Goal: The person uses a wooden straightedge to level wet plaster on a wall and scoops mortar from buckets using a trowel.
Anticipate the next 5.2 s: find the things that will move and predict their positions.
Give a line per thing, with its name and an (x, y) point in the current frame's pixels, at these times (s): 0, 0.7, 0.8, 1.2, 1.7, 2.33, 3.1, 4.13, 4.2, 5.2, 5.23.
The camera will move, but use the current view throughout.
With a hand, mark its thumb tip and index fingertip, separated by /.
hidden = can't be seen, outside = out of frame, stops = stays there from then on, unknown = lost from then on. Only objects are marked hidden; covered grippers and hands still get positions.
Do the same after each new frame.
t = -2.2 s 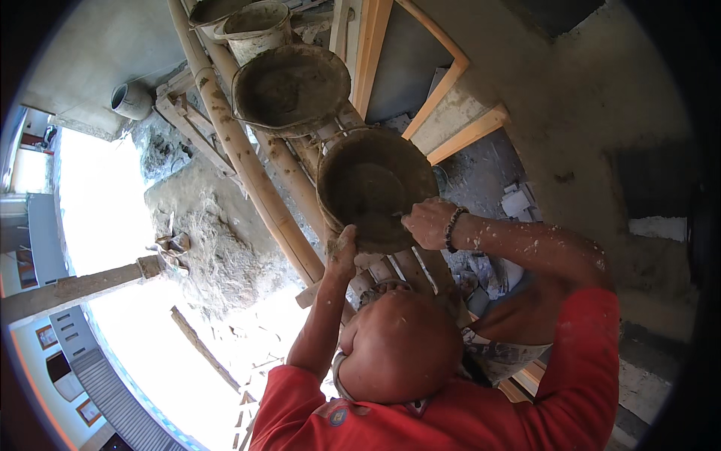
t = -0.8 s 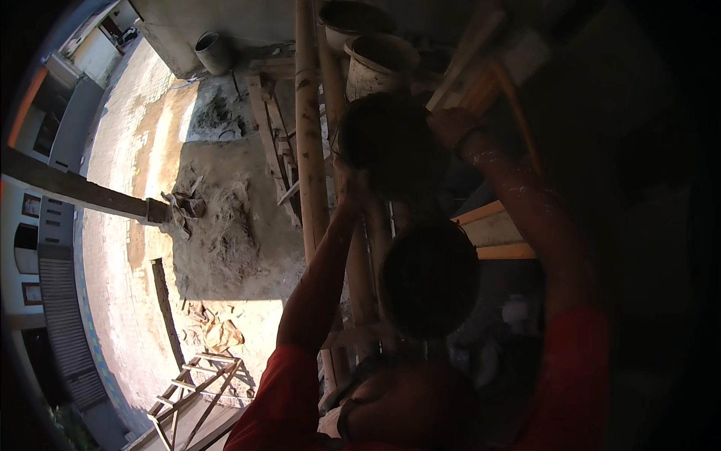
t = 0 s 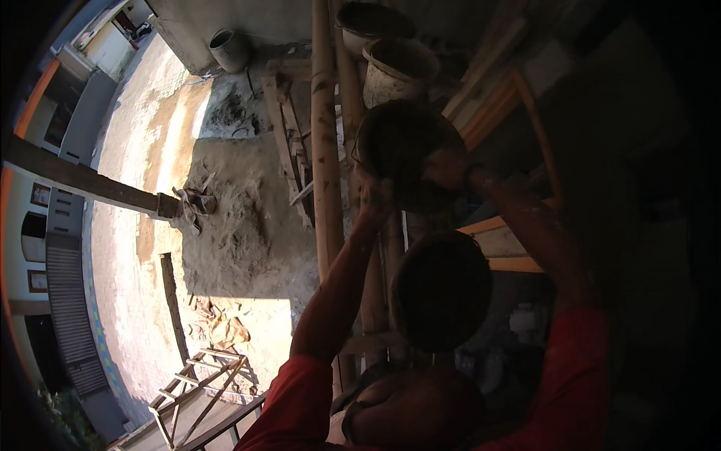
pointed mortar trowel: (412, 165) (416, 173) (419, 165) (442, 167) (475, 292) (461, 301) (446, 317) (447, 311) (453, 303) (446, 310) (451, 306)
left hand: (386, 178)/(366, 157) (397, 180)/(376, 154) (396, 179)/(376, 155) (383, 182)/(367, 155) (381, 273)/(347, 247) (416, 317)/(409, 287) (411, 319)/(403, 289) (413, 316)/(413, 288) (416, 316)/(415, 285) (410, 313)/(404, 281) (413, 314)/(406, 281)
right hand: (424, 175)/(426, 169) (435, 176)/(436, 182) (440, 172)/(441, 177) (484, 207)/(477, 202) (503, 317)/(500, 311) (481, 318)/(479, 305) (472, 339)/(466, 327) (468, 329)/(466, 321) (473, 322)/(469, 311) (471, 328)/(469, 320) (475, 324)/(475, 316)

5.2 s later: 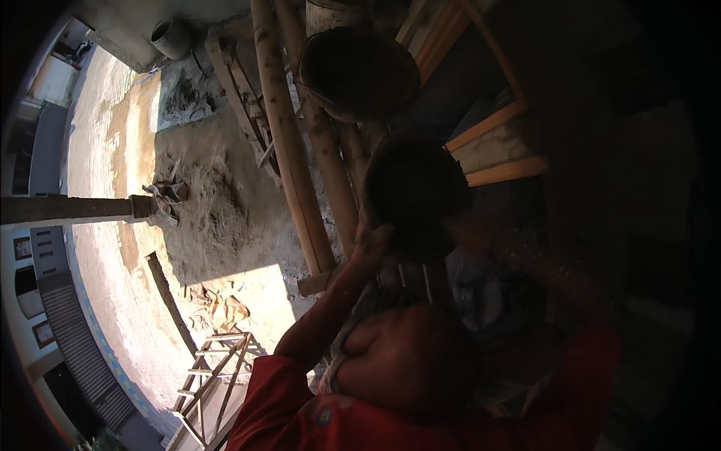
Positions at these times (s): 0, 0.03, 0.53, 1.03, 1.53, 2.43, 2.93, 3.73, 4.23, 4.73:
pointed mortar trowel: (428, 220) (432, 216) (423, 194) (417, 215) (424, 222) (419, 224) (444, 218) (383, 71) (378, 88) (369, 82)
right hand: (458, 235)/(455, 228) (462, 231)/(460, 223) (451, 202)/(449, 194) (445, 219)/(439, 214) (452, 241)/(447, 232) (441, 232)/(436, 229) (470, 236)/(463, 221) (408, 75)/(409, 74) (394, 91)/(393, 93) (394, 87)/(395, 93)

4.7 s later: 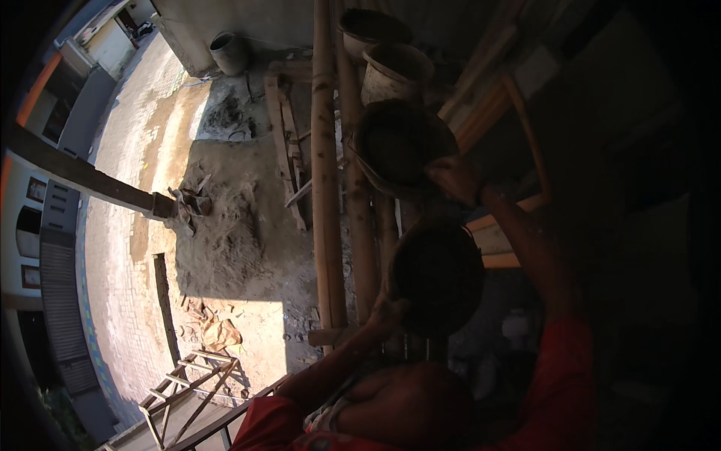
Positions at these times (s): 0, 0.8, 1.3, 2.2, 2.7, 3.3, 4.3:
pointed mortar trowel: (408, 161) (459, 258) (462, 286) (454, 261) (438, 302) (449, 285) (442, 289)
right hand: (431, 171)/(430, 175) (509, 292)/(507, 282) (482, 307)/(480, 292) (476, 277)/(475, 271) (453, 313)/(451, 305) (468, 298)/(465, 290) (458, 305)/(455, 293)

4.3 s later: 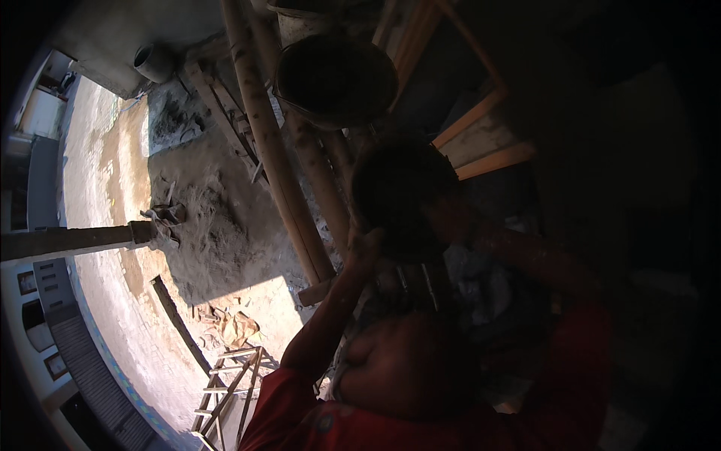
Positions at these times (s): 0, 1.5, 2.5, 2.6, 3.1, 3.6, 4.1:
dark mortar bucket: (404, 200) (386, 199) (406, 197) (408, 200) (405, 199) stops
pointed mortar trowel: (412, 207) (410, 210) hidden hidden (468, 230) (441, 201) hidden
left hand: (380, 231)/(370, 208) (373, 232)/(367, 217) (363, 186)/(359, 158) (358, 187)/(353, 161) (355, 184)/(352, 166) stops
right hand: (434, 219)/(427, 207) (449, 235)/(442, 219) (452, 258)/(455, 249) (463, 255)/(467, 239) (501, 238)/(489, 235) (472, 227)/(467, 206) (503, 250)/(505, 235)

